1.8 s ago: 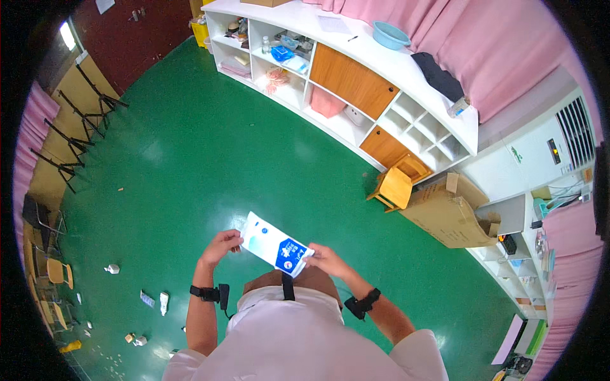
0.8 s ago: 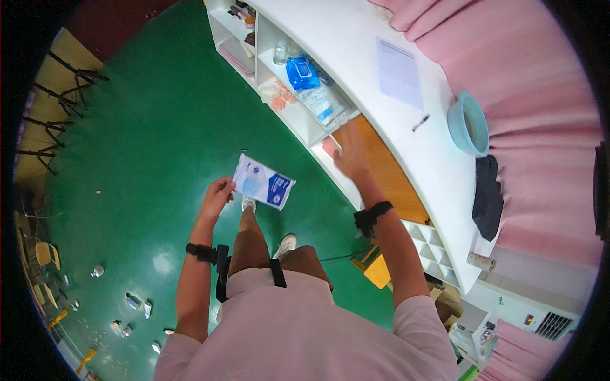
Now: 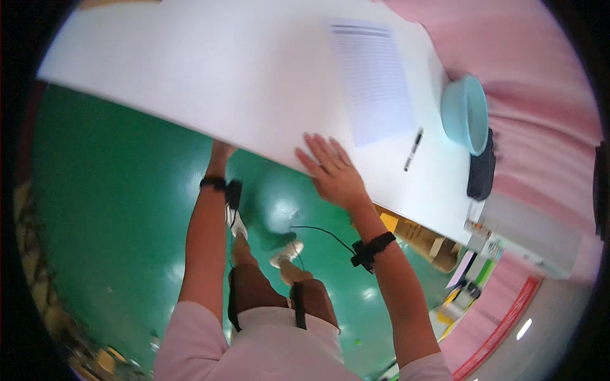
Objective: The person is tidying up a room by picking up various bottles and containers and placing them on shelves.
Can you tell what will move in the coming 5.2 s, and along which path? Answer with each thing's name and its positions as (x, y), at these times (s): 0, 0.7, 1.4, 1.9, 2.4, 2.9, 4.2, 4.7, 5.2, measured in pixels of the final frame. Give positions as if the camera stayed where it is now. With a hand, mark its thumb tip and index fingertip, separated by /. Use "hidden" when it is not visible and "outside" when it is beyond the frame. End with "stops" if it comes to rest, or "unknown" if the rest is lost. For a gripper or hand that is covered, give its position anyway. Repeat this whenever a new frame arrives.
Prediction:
white and blue wipes packet: (285, 227) (304, 159) (304, 159) hidden hidden hidden hidden hidden hidden
left hand: (249, 133)/(247, 120) (202, 273)/(196, 276) (322, 278)/(318, 278) (385, 285)/(382, 283) (410, 297)/(408, 296) (417, 290)/(415, 289) (410, 323)/(410, 322) (410, 326)/(409, 325) (397, 343)/(396, 342)
right hand: (325, 171)/(308, 145) (309, 254)/(312, 237) (359, 345)/(357, 343) (332, 342)/(328, 341) (352, 335)/(349, 332) (375, 338)/(373, 338) (361, 351)/(359, 350) (369, 349)/(367, 348) (362, 354)/(361, 353)

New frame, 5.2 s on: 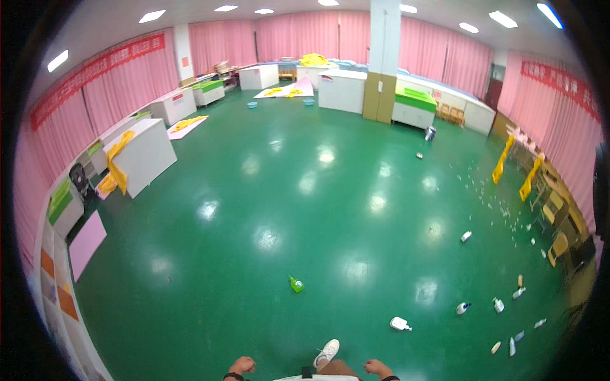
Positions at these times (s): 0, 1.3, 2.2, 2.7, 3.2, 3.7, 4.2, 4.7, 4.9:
green pump bottle: (296, 285) (296, 285) (303, 277) (319, 261) (356, 281) (420, 303) (481, 343) (507, 378) outside
left hand: (253, 361)/(255, 362) (281, 287)/(278, 290) (307, 280)/(300, 277) (316, 266)/(320, 256) (352, 288)/(358, 277) (423, 310)/(423, 302) (481, 350)/(483, 341) outside/(508, 376) outside
right hand: (363, 364)/(364, 364) (338, 289)/(342, 294) (345, 341)/(346, 344) (305, 361)/(300, 362) (264, 377)/(261, 377) outside outside outside unknown

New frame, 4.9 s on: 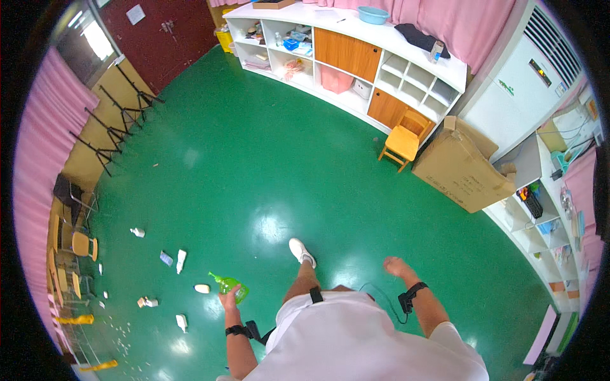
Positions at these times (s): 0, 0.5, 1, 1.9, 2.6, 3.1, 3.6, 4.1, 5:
green pump bottle: (233, 289) (238, 175) (241, 124) (241, 64) (281, 56) (313, 48) (318, 56) (323, 45) (266, 23)
left hand: (238, 283)/(226, 282) (246, 174)/(234, 175) (248, 123)/(236, 128) (246, 66)/(237, 68) (278, 58)/(279, 55) (308, 51)/(310, 47) (313, 59)/(315, 56) (321, 49)/(319, 44) (269, 26)/(267, 26)
right hand: (385, 263)/(386, 262) (371, 233)/(373, 234) (366, 148)/(370, 150) (297, 33)/(298, 28) (294, 24)/(294, 16) (295, 23)/(302, 15) (302, 23)/(308, 15) (305, 23)/(307, 16) (291, 22)/(293, 16)

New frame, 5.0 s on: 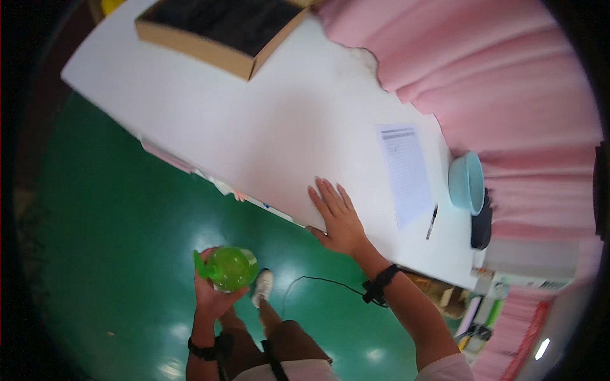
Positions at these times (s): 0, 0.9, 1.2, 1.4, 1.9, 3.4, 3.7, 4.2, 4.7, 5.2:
green pump bottle: (230, 268) (337, 81) (337, 81) (337, 81) (337, 81) hidden hidden hidden hidden hidden
left hand: (251, 282)/(223, 246) (304, 128)/(287, 103) (201, 315)/(196, 312) (195, 365)/(193, 366) (166, 316)/(166, 310) outside outside outside outside outside

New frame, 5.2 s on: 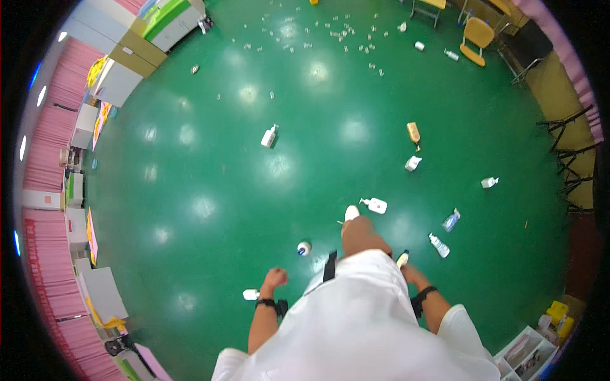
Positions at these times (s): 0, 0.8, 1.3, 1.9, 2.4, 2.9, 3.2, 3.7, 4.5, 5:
white rectangular pump bottle: (269, 137) (269, 137) (269, 137) (303, 131) (322, 139) stops
white pump bottle with red logo: (376, 205) (376, 205) (376, 205) (376, 205) (376, 205) (376, 205) (376, 205) (360, 197) (332, 132) (325, 130)
left hand: (284, 272)/(285, 273) (238, 142)/(235, 142) (257, 142)/(251, 133) (301, 134)/(302, 126) (318, 144)/(325, 136) (319, 144)/(324, 136) (319, 144)/(325, 137) (319, 144)/(325, 136) (319, 143)/(324, 136) (319, 142)/(321, 127)
right hand: (396, 271)/(397, 269) (347, 178)/(349, 180) (373, 197)/(375, 197) (342, 163)/(345, 158) (337, 157)/(340, 149) (379, 190)/(382, 187) (372, 217)/(378, 208) (364, 203)/(364, 195) (335, 138)/(339, 131) (325, 136)/(327, 127)

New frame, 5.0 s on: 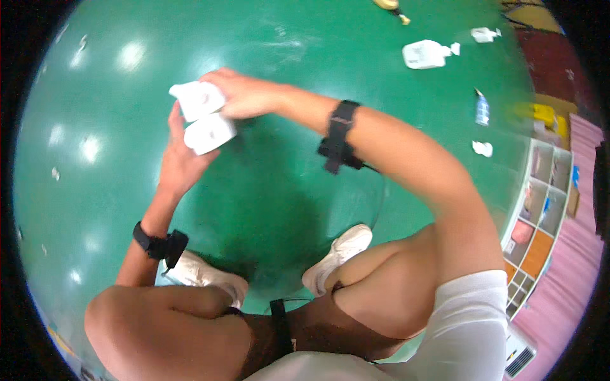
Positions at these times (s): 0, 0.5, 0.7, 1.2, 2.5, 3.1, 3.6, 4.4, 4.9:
white rectangular pump bottle: (210, 133) (215, 129) (215, 125) (217, 125) (217, 123) (217, 126) (215, 124) (221, 140) (204, 150)
white pump bottle with red logo: (199, 99) (203, 95) (212, 91) (212, 91) (210, 90) (205, 92) (209, 90) (216, 108) (208, 111)
white pump bottle with gray label: (425, 54) (425, 54) (425, 54) (425, 54) (361, 24) (254, 30) (202, 58) (199, 77) (219, 77)
left hand: (214, 145)/(182, 100) (213, 141)/(193, 85) (206, 139)/(188, 88) (207, 139)/(188, 80) (213, 138)/(193, 83) (216, 138)/(195, 85) (211, 141)/(194, 92) (229, 149)/(209, 89) (187, 112)/(185, 102)
right hand: (216, 112)/(198, 84) (217, 122)/(202, 71) (242, 104)/(232, 54) (409, 16)/outside (377, 10)/outside (268, 29)/outside (227, 68)/(206, 40) (219, 117)/(197, 53) (228, 90)/(220, 60)

